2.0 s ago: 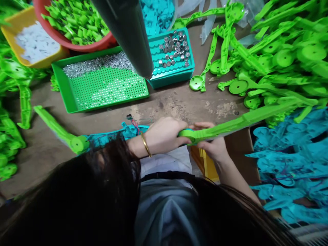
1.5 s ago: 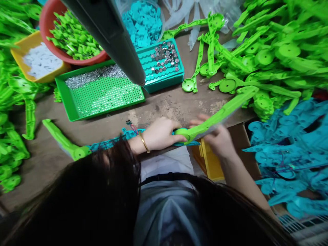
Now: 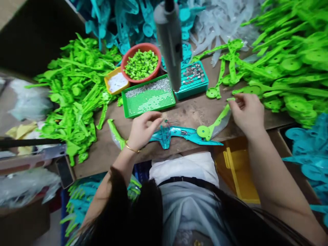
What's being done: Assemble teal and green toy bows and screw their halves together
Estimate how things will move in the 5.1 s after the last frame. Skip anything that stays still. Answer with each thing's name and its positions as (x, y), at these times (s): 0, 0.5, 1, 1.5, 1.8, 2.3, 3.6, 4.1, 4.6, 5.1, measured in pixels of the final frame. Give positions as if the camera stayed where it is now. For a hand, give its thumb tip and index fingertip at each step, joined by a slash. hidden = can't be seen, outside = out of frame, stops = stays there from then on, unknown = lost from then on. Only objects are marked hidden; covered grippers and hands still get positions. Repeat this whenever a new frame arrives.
left hand: (164, 120)/(164, 117) (154, 138)/(156, 138) (164, 126)/(170, 122) (169, 130)/(172, 128) (170, 134)/(173, 133) (168, 136)/(171, 135) (168, 135)/(172, 130) (171, 134)/(173, 131) stops
right hand: (226, 102)/(228, 99) (165, 121)/(164, 120) (174, 132)/(170, 132) (182, 129)/(173, 127) (175, 124)/(172, 123) (170, 129)/(169, 129) (179, 154)/(181, 135) (181, 137)/(181, 135) (182, 126)/(186, 119) (181, 129)/(181, 123)

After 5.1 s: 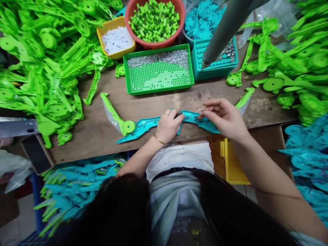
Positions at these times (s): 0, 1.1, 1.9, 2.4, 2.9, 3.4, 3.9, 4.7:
left hand: (183, 119)/(183, 117) (185, 116)/(183, 117) (185, 116)/(186, 116) (185, 116)/(186, 116) (185, 117)/(185, 116) (184, 117)/(185, 116) (184, 119)/(191, 116) (184, 118)/(191, 114)
right hand: (203, 113)/(202, 107) (194, 117)/(190, 112) (200, 113)/(196, 105) (194, 118)/(192, 113) (192, 117)/(194, 116) (194, 121)/(192, 116) (201, 116)/(200, 108) (204, 120)/(205, 121)

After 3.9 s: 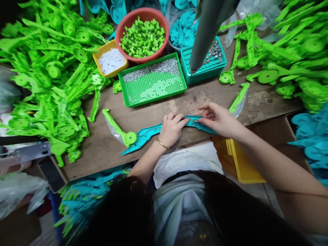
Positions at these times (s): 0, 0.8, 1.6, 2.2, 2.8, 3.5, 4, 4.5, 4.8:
teal bow half with wiring: (183, 122) (183, 122) (181, 122) (182, 122) (181, 122) (174, 124) stops
left hand: (183, 123)/(189, 119) (183, 122)/(189, 118) (183, 122)/(189, 118) (183, 122)/(189, 118) (182, 122)/(189, 118) (203, 129)/(201, 121) (203, 129)/(201, 121) (204, 128)/(207, 122) (203, 128)/(206, 123)
right hand: (198, 119)/(197, 110) (203, 122)/(204, 122) (207, 122)/(206, 122) (207, 121)/(206, 121) (205, 124)/(204, 124) (209, 124)/(205, 120) (216, 130)/(211, 125) (212, 129)/(210, 127) (217, 129)/(218, 127)

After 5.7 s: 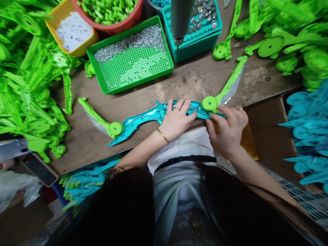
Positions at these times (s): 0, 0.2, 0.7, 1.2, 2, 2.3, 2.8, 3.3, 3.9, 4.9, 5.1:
left hand: (193, 119)/(194, 113) (194, 120)/(195, 114) (193, 120)/(195, 113) (191, 121)/(193, 112) (193, 123)/(195, 113) (192, 122)/(195, 113) (192, 123)/(195, 113) (192, 122)/(194, 113) (186, 120)/(188, 111) (175, 117)/(173, 109) (175, 116)/(170, 105)
right hand: (208, 121)/(210, 114) (211, 118)/(210, 110) (208, 112)/(209, 111) (196, 119)/(195, 113) (198, 123)/(198, 111) (201, 119)/(200, 116) (199, 112)/(199, 112) (199, 107)/(195, 104) (198, 120)/(197, 111) (192, 113)/(190, 106) (188, 109)/(186, 103)

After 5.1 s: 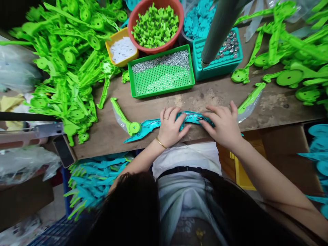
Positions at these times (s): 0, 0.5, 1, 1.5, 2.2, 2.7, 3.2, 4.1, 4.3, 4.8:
left hand: (189, 126)/(186, 115) (187, 128)/(184, 119) (191, 127)/(189, 118) (194, 126)/(190, 114) (197, 126)/(195, 114) (196, 125)/(193, 115) (204, 129)/(205, 118) (209, 132)/(208, 119) (211, 133)/(210, 121) (204, 130)/(204, 120)
right hand: (202, 121)/(201, 115) (195, 121)/(193, 116) (195, 120)/(195, 115) (201, 119)/(201, 113) (209, 123)/(206, 119) (212, 121)/(207, 118) (209, 121)/(207, 121) (221, 123)/(218, 119) (219, 126)/(215, 122) (232, 127)/(229, 123)

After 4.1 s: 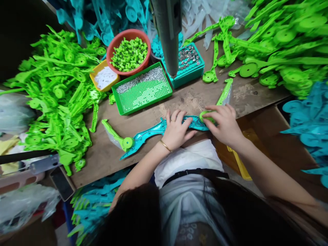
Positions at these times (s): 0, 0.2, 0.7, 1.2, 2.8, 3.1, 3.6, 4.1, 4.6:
teal bow cover half: hidden hidden hidden hidden (40, 128) (50, 121) (49, 115) (91, 167) (117, 187)
small green peg: hidden hidden hidden hidden hidden (129, 131) (126, 132) (145, 149) (155, 171)
left hand: (195, 131)/(192, 119) (198, 131)/(195, 121) (190, 130)/(188, 121) (110, 35)/(103, 34) (75, 136)/(93, 128) (70, 137)/(101, 126) (69, 137)/(102, 125) unknown
right hand: (203, 120)/(200, 118) (203, 123)/(199, 121) (214, 121)/(211, 118) (225, 105)/(222, 99) unknown

